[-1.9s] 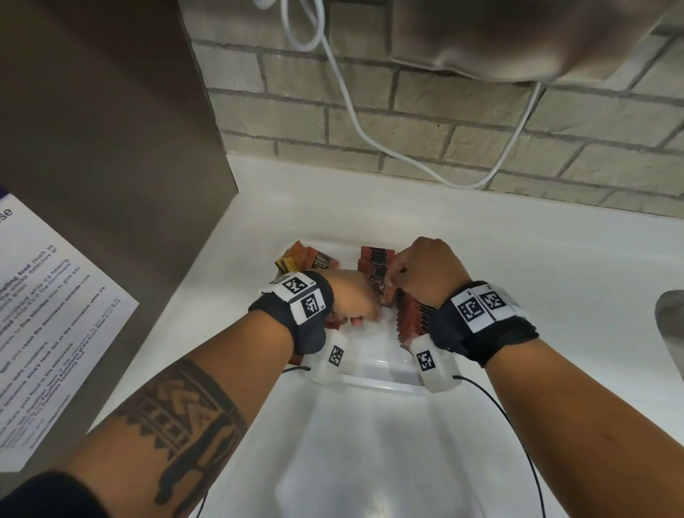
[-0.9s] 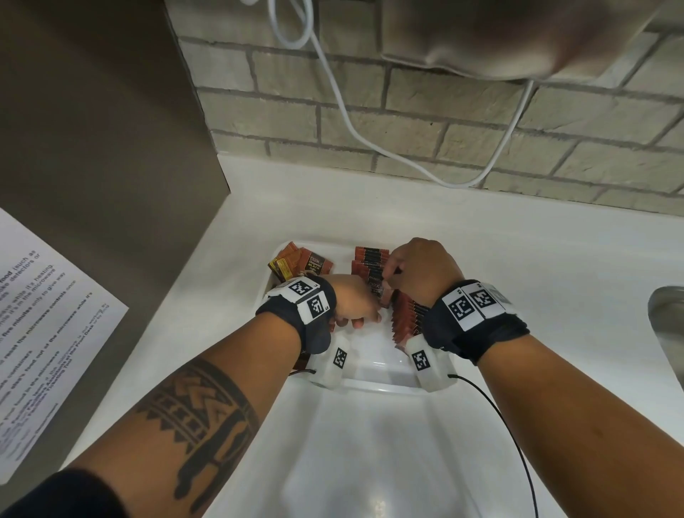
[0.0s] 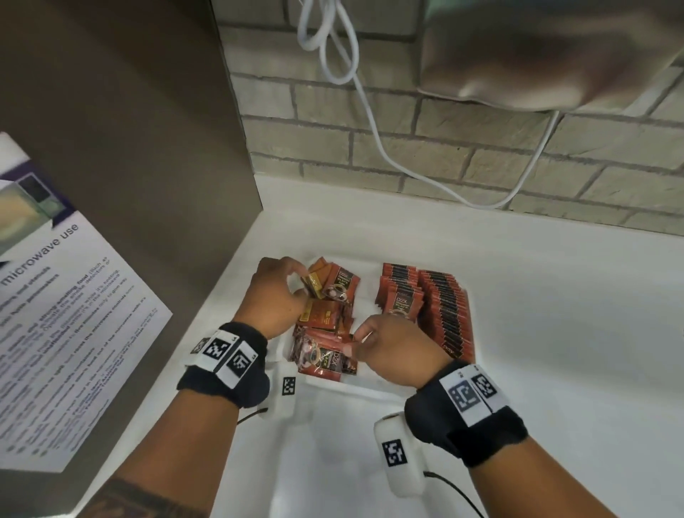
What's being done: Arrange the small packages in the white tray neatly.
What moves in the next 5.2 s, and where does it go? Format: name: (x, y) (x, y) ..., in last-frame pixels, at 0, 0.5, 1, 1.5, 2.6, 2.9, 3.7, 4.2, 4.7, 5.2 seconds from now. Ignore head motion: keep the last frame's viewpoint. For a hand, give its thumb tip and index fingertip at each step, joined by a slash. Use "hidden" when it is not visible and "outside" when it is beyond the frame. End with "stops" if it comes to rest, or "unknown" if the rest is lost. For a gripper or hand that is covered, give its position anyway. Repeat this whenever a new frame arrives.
bunch of orange coffee sachets: (330, 282) (329, 279) (323, 274) (317, 260) (294, 259) (304, 253) (375, 262) (355, 257) (319, 256) (346, 265)
left hand: (304, 292)/(308, 276) (313, 275)/(310, 263) (322, 273)/(316, 270) (311, 256)/(306, 258) (283, 262)/(283, 260) (294, 254)/(295, 255) (358, 254)/(355, 260) (341, 256)/(321, 263) (331, 244)/(312, 253) (335, 241)/(337, 262)
right hand: (341, 346)/(355, 342) (329, 291)/(350, 302) (336, 293)/(337, 292) (338, 299)/(348, 284) (343, 273)/(338, 268) (345, 261)/(333, 265) (377, 266)/(388, 251) (385, 261)/(387, 254) (369, 242)/(372, 234) (345, 264)/(360, 248)

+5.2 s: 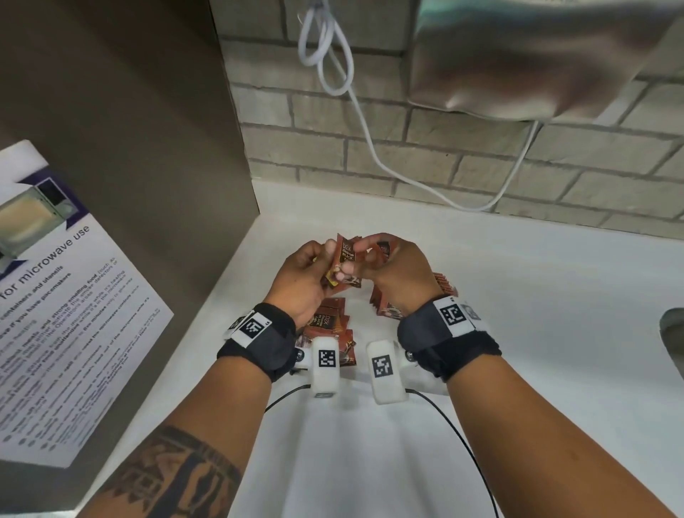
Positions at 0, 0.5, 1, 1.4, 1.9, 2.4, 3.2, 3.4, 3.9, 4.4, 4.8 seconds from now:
bunch of orange coffee sachets: (344, 263) (336, 253) (348, 252) (349, 245) (344, 243) (357, 249) (349, 255) (349, 251) (356, 263) (387, 268) (372, 252)
left hand: (333, 241)/(334, 261) (327, 249)/(326, 255) (328, 245)/(334, 244) (373, 269)/(364, 253) (346, 260)/(343, 250) (348, 259)/(343, 256) (374, 280)/(355, 259) (363, 263)/(368, 262) (342, 256)/(355, 263) (337, 255)/(329, 243) (346, 268)/(357, 258)
right hand: (342, 263)/(356, 248) (375, 257)/(379, 234) (364, 260)/(367, 245) (367, 247)/(364, 239) (355, 244)/(372, 233) (352, 251)/(360, 235) (361, 251)/(365, 239) (357, 236)/(355, 241) (351, 255)/(362, 239) (381, 229)/(375, 232) (369, 243)/(371, 232)

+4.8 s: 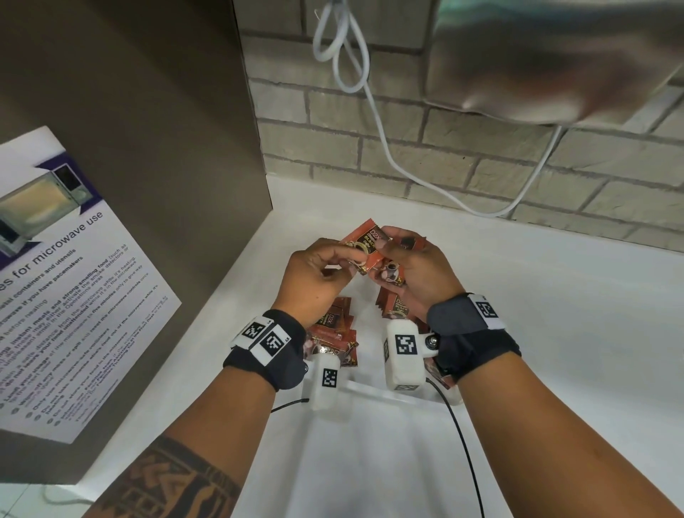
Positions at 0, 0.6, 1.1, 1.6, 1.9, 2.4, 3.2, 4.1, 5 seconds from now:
bunch of orange coffee sachets: (378, 253) (379, 282) (383, 288) (382, 265) (380, 265) (388, 264) (368, 343) (377, 344) (378, 323)
orange and black coffee sachet: hidden hidden hidden hidden hidden (409, 266) (403, 307) (403, 310) hidden
left hand: (352, 268)/(363, 258) (389, 308)/(405, 242) (387, 306)/(403, 259) (403, 257)/(357, 198) (399, 257)/(409, 243) (414, 293)/(412, 262) (401, 336)/(393, 341) (407, 339)/(396, 344) (408, 328)/(398, 326)
right hand: (376, 243)/(379, 233) (353, 268)/(349, 266) (371, 273)/(362, 267) (393, 275)/(388, 268) (407, 265)/(402, 255) (417, 254)/(418, 251) (418, 300)/(409, 302) (421, 303)/(410, 305) (406, 298)/(405, 297)

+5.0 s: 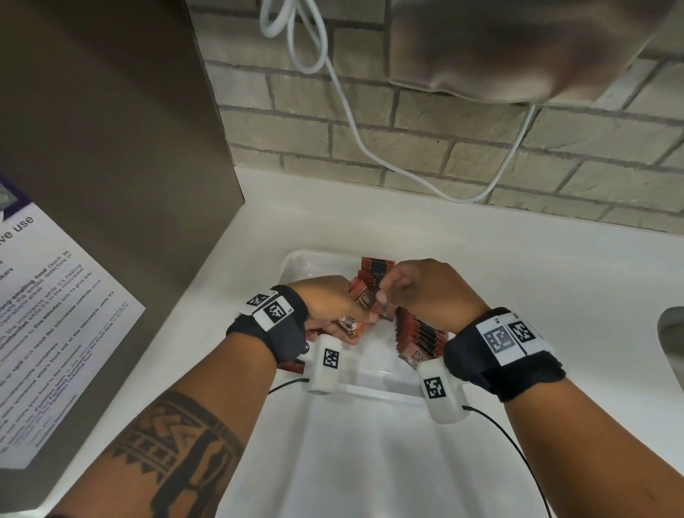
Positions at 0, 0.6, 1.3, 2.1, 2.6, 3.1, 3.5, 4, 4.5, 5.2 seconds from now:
bunch of orange coffee sachets: (354, 318) (343, 283) (353, 340) (351, 341) (352, 329) (360, 336) stops
orange and black coffee sachet: (364, 297) (375, 281) (379, 311) (381, 309) hidden hidden hidden hidden hidden hidden
left hand: (384, 322)/(375, 320) (376, 307)/(373, 300) (379, 336)/(370, 340) (377, 338)/(369, 341) (371, 326)/(369, 329) (377, 334)/(374, 338) (380, 336)/(377, 337) (379, 340)/(375, 338) (378, 337)/(377, 336) (382, 331)/(379, 333)
right hand: (381, 292)/(380, 290) (395, 268)/(391, 271) (394, 294)/(385, 304) (397, 298)/(387, 305) (394, 295)/(388, 299) (409, 289)/(400, 295) (408, 294)/(397, 301) stops

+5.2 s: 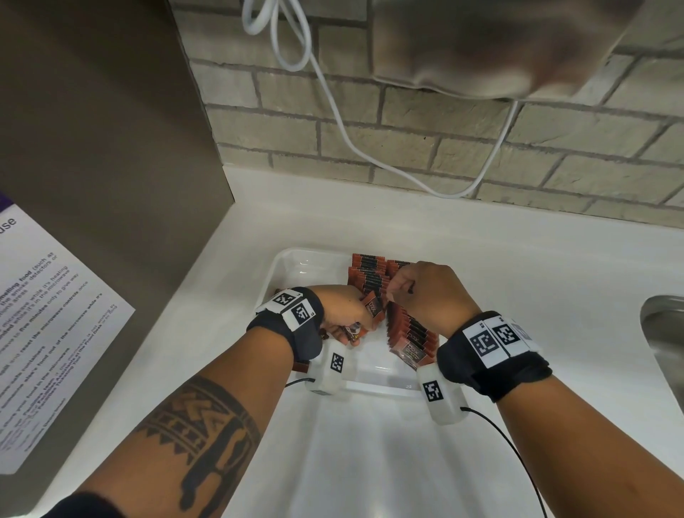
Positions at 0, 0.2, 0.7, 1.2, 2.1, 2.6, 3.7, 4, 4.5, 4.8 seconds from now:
bunch of orange coffee sachets: (351, 332) (350, 332) (352, 317) (344, 280) (340, 338) (345, 339) (348, 335) (359, 280) (342, 275) (322, 276)
orange and black coffee sachet: hidden hidden (364, 295) (365, 287) (370, 307) (373, 308) (373, 303) hidden hidden hidden
orange and black coffee sachet: hidden hidden hidden hidden hidden hidden hidden (367, 278) (367, 276) (368, 304)
left hand: (373, 326)/(370, 328) (373, 329)/(369, 330) (376, 322)/(378, 319) (369, 313)/(374, 295) (372, 336)/(352, 337) (374, 335)/(356, 339) (367, 336)/(357, 339) (377, 300)/(384, 288) (368, 304)/(361, 300) (335, 296)/(307, 295)
right hand: (395, 290)/(388, 296) (396, 290)/(389, 296) (374, 294)/(377, 295) (376, 272)/(376, 275) (377, 294)/(373, 303) (382, 294)/(375, 305) (392, 290)/(384, 295) (379, 275)/(378, 276) (382, 265)/(380, 268) (378, 291)/(374, 298)

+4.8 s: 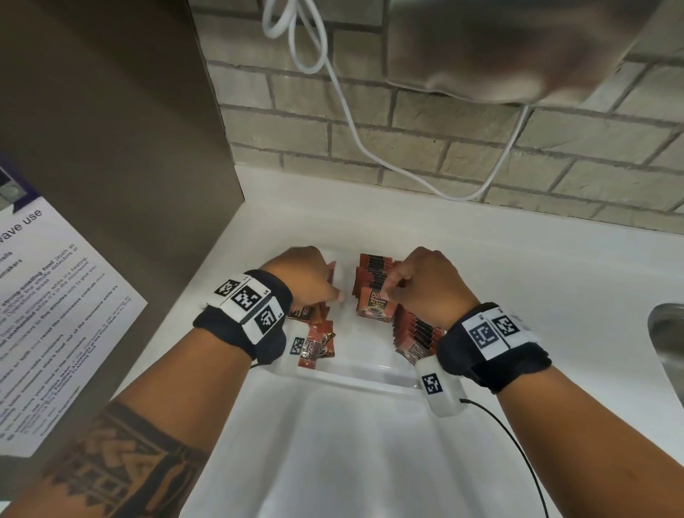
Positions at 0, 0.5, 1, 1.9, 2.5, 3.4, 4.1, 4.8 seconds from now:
bunch of orange coffee sachets: (330, 274) (350, 340) (351, 340) (372, 275) (375, 308) stops
pile of red-orange coffee sachets: (315, 335) (315, 335) (315, 335) (315, 335) (315, 335) (315, 335) (315, 335) (274, 321)
left hand: (343, 294)/(316, 293) (381, 337)/(362, 342) (381, 337)/(367, 335) (378, 300)/(376, 289) (359, 323)/(348, 326) (363, 337)/(355, 337) (347, 315)/(354, 315) (289, 326)/(306, 294)
right hand: (386, 290)/(382, 297) (386, 294)/(380, 303) (391, 294)/(382, 304) (386, 262)/(390, 264) (382, 296)/(379, 304) (390, 301)/(384, 309) (393, 290)/(384, 296) (298, 337)/(313, 310)

